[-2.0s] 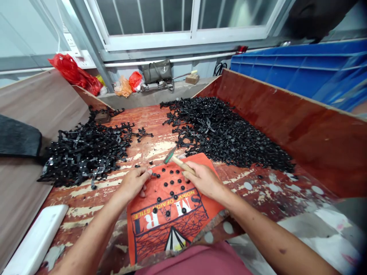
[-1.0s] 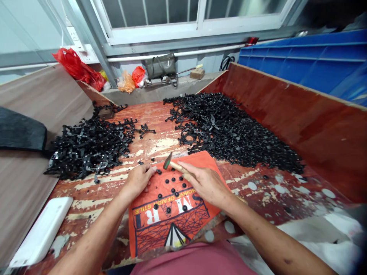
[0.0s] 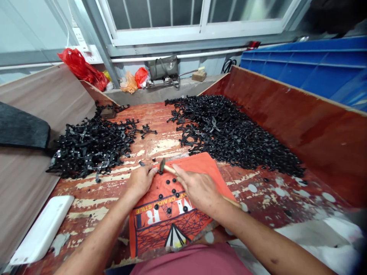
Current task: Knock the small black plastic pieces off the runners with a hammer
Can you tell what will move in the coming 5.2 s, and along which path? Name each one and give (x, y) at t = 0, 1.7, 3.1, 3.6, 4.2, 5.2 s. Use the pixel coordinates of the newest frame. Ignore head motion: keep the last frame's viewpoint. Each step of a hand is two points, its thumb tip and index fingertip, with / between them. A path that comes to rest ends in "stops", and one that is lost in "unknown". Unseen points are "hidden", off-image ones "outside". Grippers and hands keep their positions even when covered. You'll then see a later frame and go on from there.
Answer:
small hammer with green head and wooden handle: (175, 172) (171, 156) (198, 166) (184, 157) (183, 157) (173, 164)
black plastic runner: (156, 171) (161, 167) (162, 166) (162, 166) (162, 167) (167, 176)
left hand: (156, 168)/(156, 176) (151, 172)/(146, 161) (168, 164)/(165, 164) (167, 163)/(161, 161) (167, 163)/(162, 161) (170, 174)/(165, 161)
right hand: (183, 177)/(175, 162) (171, 175)/(169, 171) (201, 174)/(196, 171) (190, 164)/(181, 149) (188, 166)/(181, 151) (175, 176)/(173, 174)

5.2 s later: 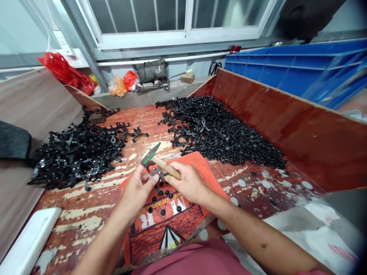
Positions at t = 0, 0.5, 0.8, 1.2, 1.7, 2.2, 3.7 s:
small hammer with green head and wooden handle: (164, 166) (164, 166) (186, 170) (187, 174) (182, 180) (177, 181) (183, 177)
black plastic runner: (158, 178) (157, 189) stops
left hand: (160, 175)/(156, 163) (152, 180)/(157, 178) (155, 183)/(154, 185) (158, 183)/(156, 186) (158, 184)/(156, 187) (157, 183)/(155, 184) (156, 180)/(156, 184)
right hand: (166, 177)/(165, 175) (165, 180)/(164, 179) (186, 181)/(183, 178) (189, 181)/(189, 188) (187, 184)/(176, 176) (183, 185)/(172, 174) (189, 182)/(179, 172)

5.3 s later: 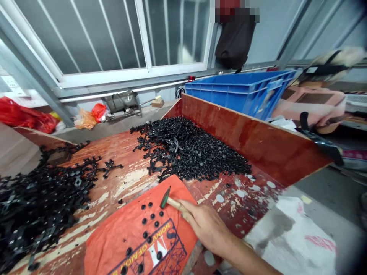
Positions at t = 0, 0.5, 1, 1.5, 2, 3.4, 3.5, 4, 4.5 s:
right hand: (185, 210)/(174, 199) (185, 210)/(174, 200) (185, 213)/(178, 209) (185, 213)/(177, 209) (183, 210)/(172, 199) (181, 213)/(176, 201) stops

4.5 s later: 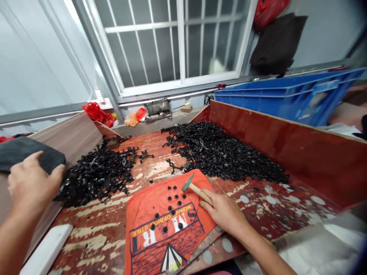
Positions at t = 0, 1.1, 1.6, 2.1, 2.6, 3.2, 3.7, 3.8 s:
small hammer with green head and wooden handle: (200, 192) (199, 190) (200, 191) (202, 187) (192, 196) (196, 198) (182, 211) (175, 210)
black plastic runner: hidden (173, 217) (177, 220) (171, 206) (174, 221) (182, 227) (180, 254) (177, 254)
left hand: (71, 162)/(48, 155) (161, 184)/(159, 178) (172, 228)/(176, 212) (164, 211)/(164, 201) (169, 236)/(179, 231) (176, 250)/(187, 247) (172, 260)/(184, 228) (182, 262)/(192, 237)
right hand: (204, 201)/(195, 188) (204, 200)/(196, 189) (203, 201)/(196, 189) (205, 199)/(204, 199) (188, 206)/(188, 203) (188, 208)/(192, 216) (177, 229)/(177, 226) (171, 231)/(170, 228)

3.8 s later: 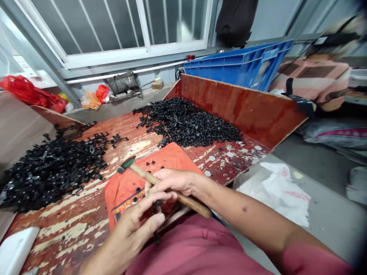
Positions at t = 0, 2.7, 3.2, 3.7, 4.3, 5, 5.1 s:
small hammer with green head and wooden handle: (152, 179) (169, 202) (159, 192) (147, 194) (159, 180) (160, 182) (161, 182)
black plastic runner: (157, 212) (125, 202) (125, 203) (125, 205) (120, 197) (129, 193) (130, 193)
left hand: (161, 216)/(169, 196) (130, 199)/(127, 211) unknown
right hand: (149, 197)/(149, 195) (174, 204)/(176, 212) (166, 197)/(162, 199) (155, 198)/(147, 187) (164, 185)/(154, 174) (168, 187)/(155, 177) (169, 187)/(156, 176)

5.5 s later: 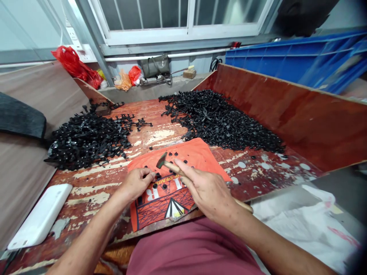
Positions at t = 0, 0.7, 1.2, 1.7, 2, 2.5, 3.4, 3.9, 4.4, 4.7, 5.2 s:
small hammer with green head and wooden handle: (177, 170) (174, 174) (177, 166) (175, 160) (182, 172) (186, 197) (186, 198) (185, 189) (171, 185) (172, 178) (171, 184)
black plastic runner: (150, 176) (150, 176) (148, 174) (148, 173) (143, 188) (146, 196) stops
left hand: (157, 174)/(152, 184) (156, 175)/(152, 183) (151, 173)/(147, 183) (149, 172)/(151, 174) (140, 181)/(142, 180) (149, 187)/(144, 201) (152, 185)/(143, 199) stops
right hand: (184, 178)/(174, 162) (181, 179)/(172, 165) (185, 174)/(174, 157) (180, 168)/(171, 153) (188, 178)/(176, 164) (194, 205)/(183, 192) (192, 205)/(182, 194) (193, 197)/(180, 183) (177, 192)/(167, 177) (179, 188)/(168, 171) (180, 190)/(169, 173)

